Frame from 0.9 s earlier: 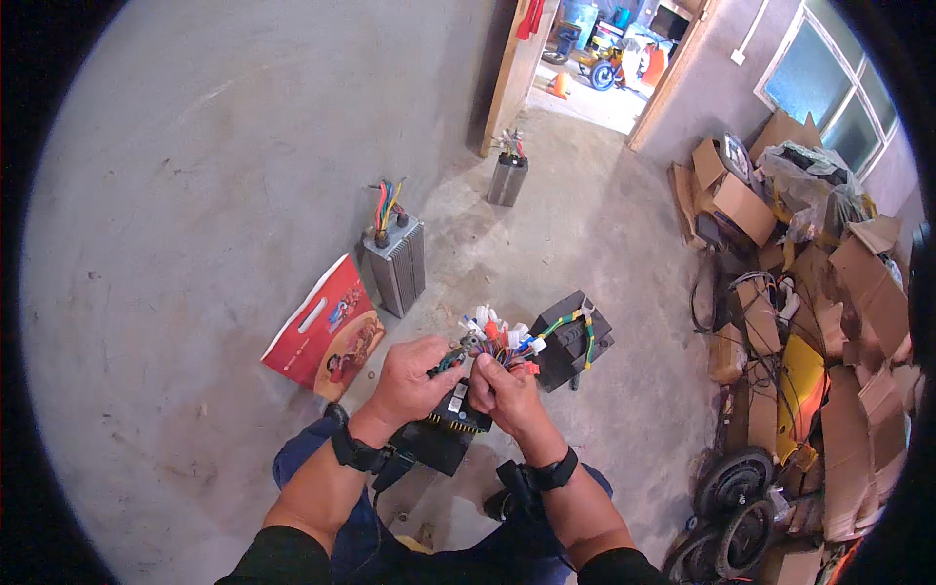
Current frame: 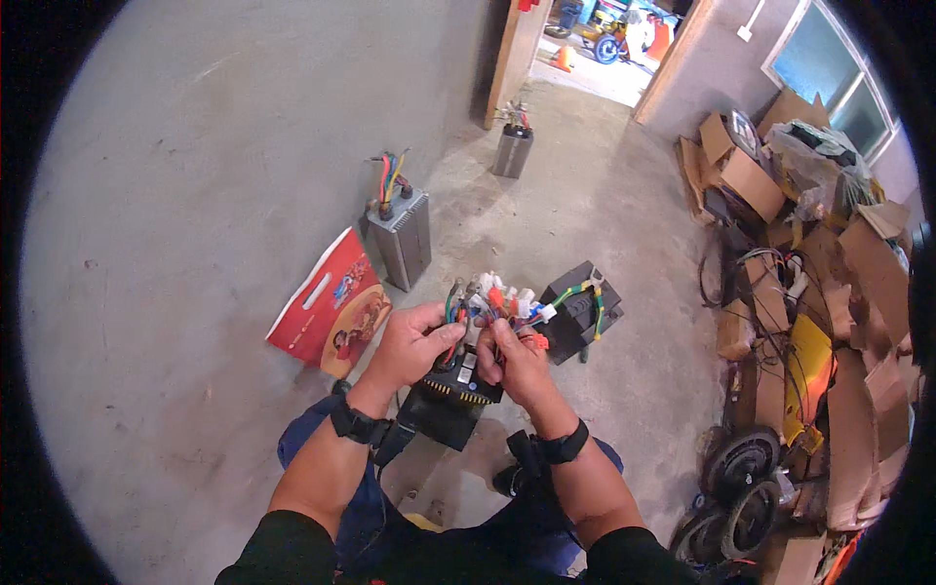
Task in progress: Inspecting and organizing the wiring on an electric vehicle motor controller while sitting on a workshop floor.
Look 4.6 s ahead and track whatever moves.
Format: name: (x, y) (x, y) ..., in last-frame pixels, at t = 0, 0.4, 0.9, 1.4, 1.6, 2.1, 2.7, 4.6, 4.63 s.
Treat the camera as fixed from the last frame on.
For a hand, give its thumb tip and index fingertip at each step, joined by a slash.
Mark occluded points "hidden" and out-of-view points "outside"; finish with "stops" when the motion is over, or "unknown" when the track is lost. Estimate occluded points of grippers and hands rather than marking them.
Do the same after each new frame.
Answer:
black motor controller with gold fins and wires: (456, 385) (453, 386) (446, 394) (449, 392) (450, 391) (453, 383) (463, 380) (471, 352) (469, 352)
left hand: (461, 330)/(463, 327) (463, 325)/(465, 317) (476, 326)/(476, 329) (459, 316)/(470, 333) (453, 316)/(467, 321) (456, 326)/(447, 324) (452, 332)/(455, 338) (470, 377)/(447, 314) (470, 377)/(446, 313)
right hand: (497, 319)/(472, 331) (499, 327)/(476, 339) (542, 325)/(489, 319) (532, 335)/(481, 320) (532, 336)/(486, 318) (521, 344)/(488, 320) (499, 338)/(502, 304) (492, 374)/(510, 305) (489, 378)/(504, 311)

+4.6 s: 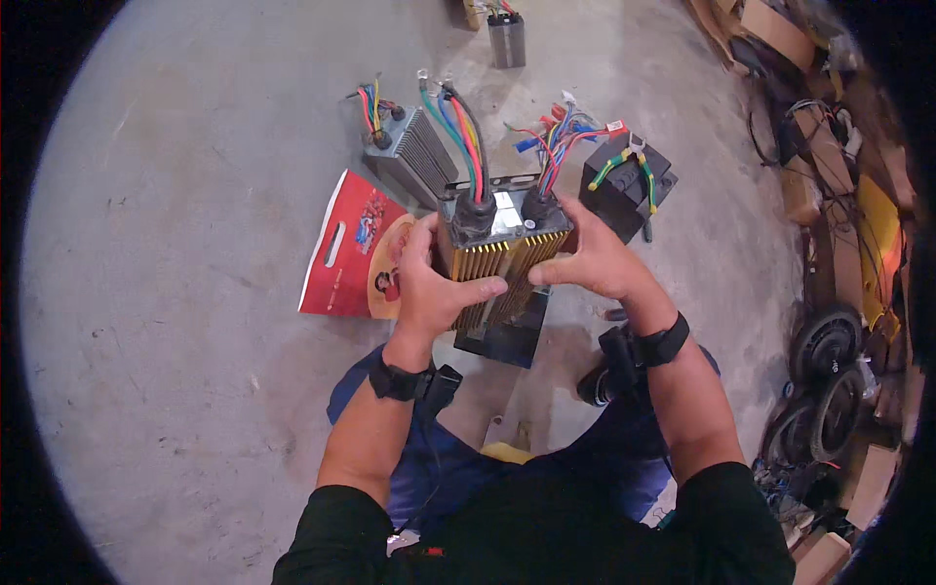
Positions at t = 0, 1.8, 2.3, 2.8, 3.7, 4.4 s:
black motor controller with gold fins and wires: (502, 253) (487, 249) (496, 238) (502, 252) (521, 273) (508, 283)
left hand: (508, 283)/(464, 217) (475, 247)/(464, 211) (494, 256)/(460, 208) (508, 282)/(466, 218) (507, 311)/(483, 244) (503, 302)/(480, 241)
right hand: (529, 278)/(532, 196) (846, 454)/(825, 465) (870, 335)/(839, 392) (541, 226)/(542, 184) (545, 230)/(541, 214) (533, 249)/(528, 214)

